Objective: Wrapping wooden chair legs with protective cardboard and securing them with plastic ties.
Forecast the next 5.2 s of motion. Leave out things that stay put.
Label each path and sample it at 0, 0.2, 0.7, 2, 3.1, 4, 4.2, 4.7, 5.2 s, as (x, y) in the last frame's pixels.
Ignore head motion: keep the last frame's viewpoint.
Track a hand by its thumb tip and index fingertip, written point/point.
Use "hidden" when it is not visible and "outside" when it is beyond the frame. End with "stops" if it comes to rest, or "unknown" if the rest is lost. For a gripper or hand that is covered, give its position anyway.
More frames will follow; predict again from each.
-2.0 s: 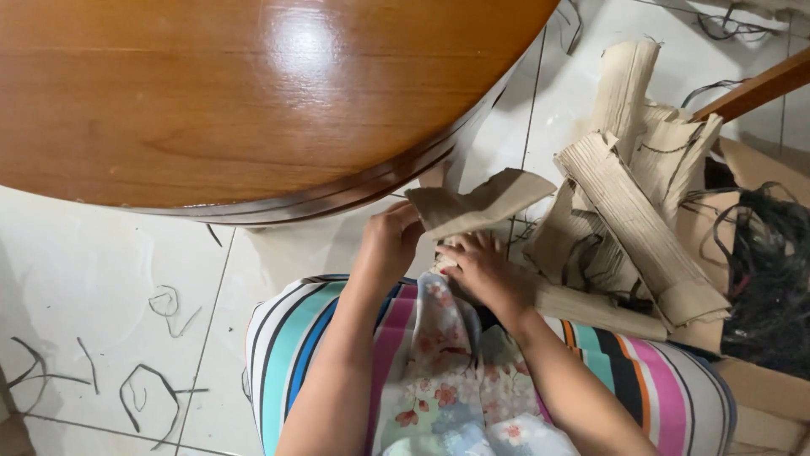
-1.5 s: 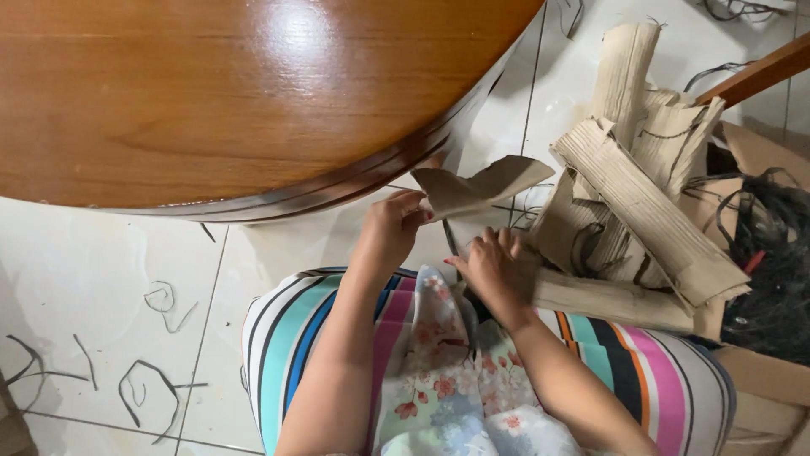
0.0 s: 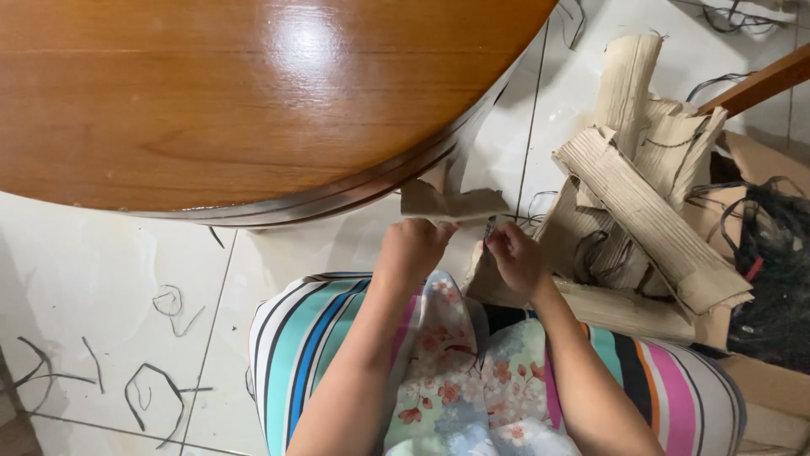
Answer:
brown cardboard wrap with a flared end: (449, 203) (448, 186) (455, 193) (455, 193) (455, 193) (455, 193) (455, 193) (455, 193) (445, 196)
wide black plastic tie: (490, 232) (489, 223) (488, 223) (561, 256) (545, 247) (537, 139) (518, 207) (532, 145) (556, 229)
left hand: (451, 213)/(440, 232) (455, 204)/(448, 234) (462, 213)/(456, 250) (577, 248)/(552, 254) (426, 271)/(445, 251) (403, 219)/(392, 211) (402, 223)/(397, 213) (389, 191)/(386, 187) (370, 168)/(370, 165)
right hand: (488, 240)/(493, 241) (489, 243)/(492, 243) (487, 244)/(490, 243) (578, 268)/(572, 258) (549, 238)/(549, 238) (534, 176)/(541, 138) (534, 202)/(524, 198) (548, 165)/(545, 148) (495, 154)/(501, 153)

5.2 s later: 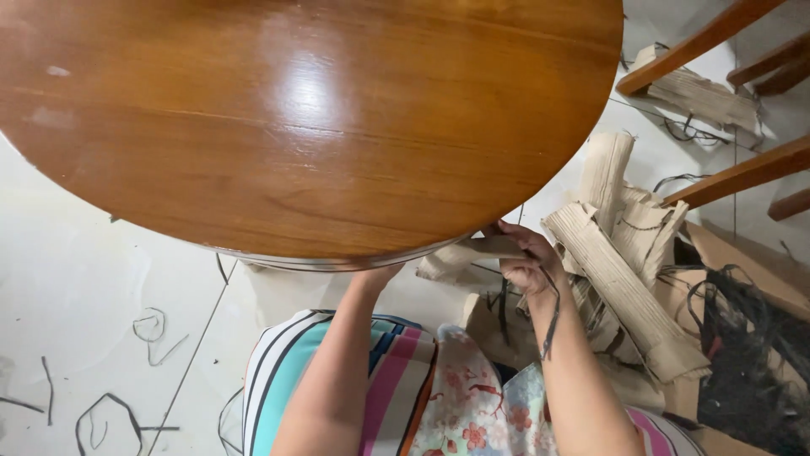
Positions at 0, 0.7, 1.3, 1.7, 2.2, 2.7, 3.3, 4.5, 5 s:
wide black plastic tie: (552, 294) (515, 248) (515, 253) (504, 240) (459, 266) (464, 260) (469, 260) (497, 277) (459, 283)
left hand: (386, 219)/(385, 216) (344, 262)/(348, 260) (394, 261)/(398, 258) (395, 248)/(401, 246) (441, 267)/(441, 256) (463, 281)/(489, 286) (494, 298)/(505, 310) (479, 276)/(493, 259) (476, 258)/(496, 265)
right hand: (501, 221)/(507, 220) (498, 225)/(490, 227) (472, 211)/(474, 222) (477, 216)/(474, 216) (475, 275)/(486, 274) (478, 257)/(473, 265) (505, 273)/(484, 267) (462, 290)/(462, 292) (491, 260)/(490, 254)

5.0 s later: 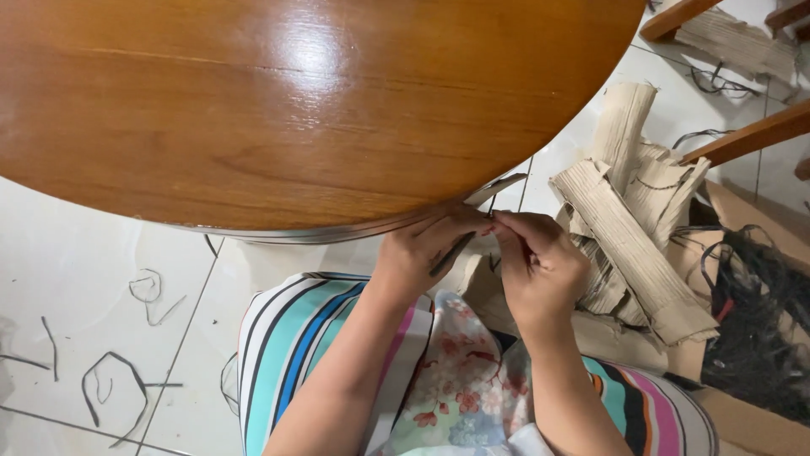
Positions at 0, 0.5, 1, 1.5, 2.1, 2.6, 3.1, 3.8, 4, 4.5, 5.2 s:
wide black plastic tie: (463, 242) (478, 218) (485, 229) (485, 209) (465, 209) (471, 226) (440, 214) (445, 216) (456, 220) (465, 236) (478, 216)
left hand: (482, 214)/(504, 222) (463, 226)/(483, 238) (460, 226)/(474, 228) (418, 189)/(413, 176) (450, 206)/(447, 191) (458, 202)/(462, 199) (458, 203)/(439, 194) (447, 213)/(458, 211) (459, 223)/(466, 218) (468, 216)/(479, 215) (456, 211)/(484, 211)
right hand: (498, 218)/(497, 210) (503, 227)/(510, 201) (512, 228)/(505, 222) (516, 220)/(504, 237) (480, 196)/(473, 212) (482, 197)/(488, 198) (477, 198)/(480, 208) (480, 197)/(481, 207) (480, 197)/(478, 205) (482, 200)/(479, 211) (503, 231)/(482, 226)

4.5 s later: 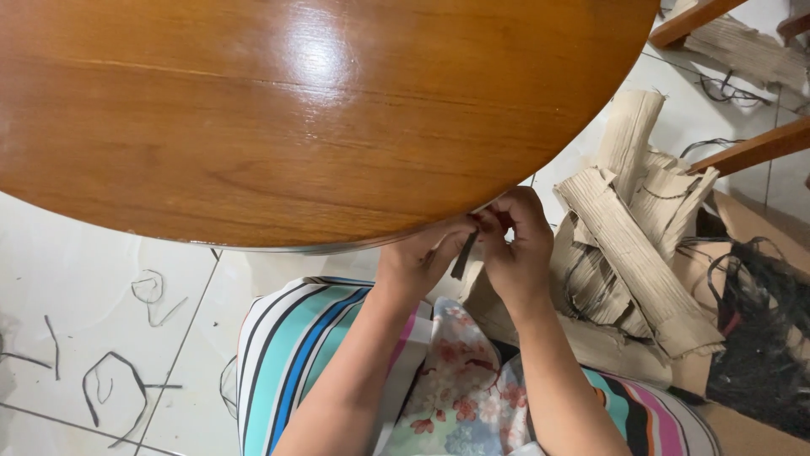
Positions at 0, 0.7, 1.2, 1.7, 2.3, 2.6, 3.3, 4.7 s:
wide black plastic tie: (468, 243) (481, 227) (463, 221) (459, 214) (451, 220) (457, 226) (468, 229) (474, 211)
left hand: (472, 223)/(483, 223) (460, 219)/(488, 219) (459, 222)/(466, 211) (451, 219)/(454, 206) (451, 227)/(449, 226) (452, 227)/(445, 224) (471, 236)/(457, 213) (447, 222)/(430, 216)
right hand: (486, 207)/(483, 218) (508, 241)/(486, 235) (475, 215)/(470, 220) (470, 217)/(463, 215) (474, 211)/(464, 221) (479, 215)/(471, 222) (478, 235)/(480, 233) (462, 221)/(470, 210)

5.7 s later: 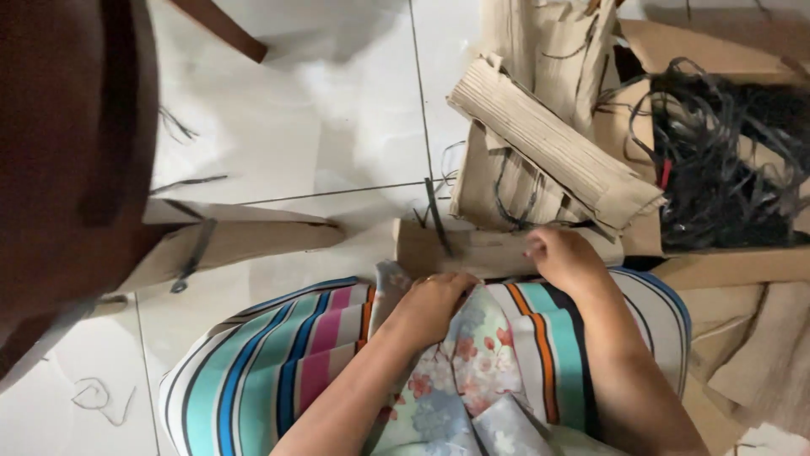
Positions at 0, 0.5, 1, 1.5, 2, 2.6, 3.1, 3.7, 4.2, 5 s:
thin black plastic tie: hidden (467, 198) (442, 216) (453, 211) (403, 216) (326, 265) (289, 288) (355, 190) (305, 186) (294, 246)
left hand: (454, 301)/(474, 284) (465, 267)/(462, 240) (430, 212)/(443, 209) (442, 238)/(439, 207) (389, 200)/(412, 201) (337, 267)/(357, 254) (248, 293)/(276, 275) (210, 273)/(219, 260) (193, 242)/(214, 233) (257, 298)/(269, 295)
right hand: (535, 250)/(531, 239) (460, 228)/(462, 228) (463, 214)/(465, 214) (484, 198)/(485, 193) (448, 243)/(440, 239) (354, 274)/(375, 214) (334, 279)/(327, 280) (378, 193)/(373, 190) (292, 177)/(298, 187) (315, 245)/(308, 243)

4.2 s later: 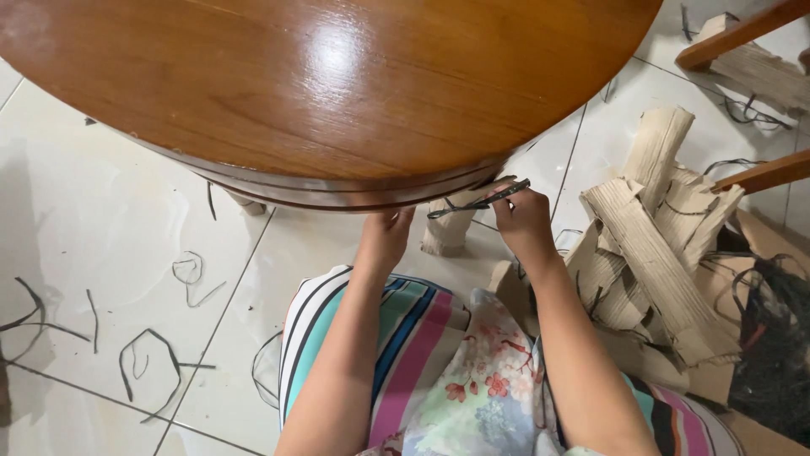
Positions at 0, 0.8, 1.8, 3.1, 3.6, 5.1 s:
thin black plastic tie: (496, 199) (474, 235) (450, 251) (438, 236) (446, 242) (453, 238)
left hand: (412, 193)/(414, 195) (427, 259)/(436, 261) (446, 248)/(456, 244) (414, 223)/(410, 218) (457, 251)/(452, 246) (447, 267)/(460, 239)
right hand: (493, 188)/(487, 197) (483, 244)/(480, 240) (458, 249)/(460, 231) (459, 251)/(452, 249) (458, 248)/(451, 246) (463, 251)/(467, 255)

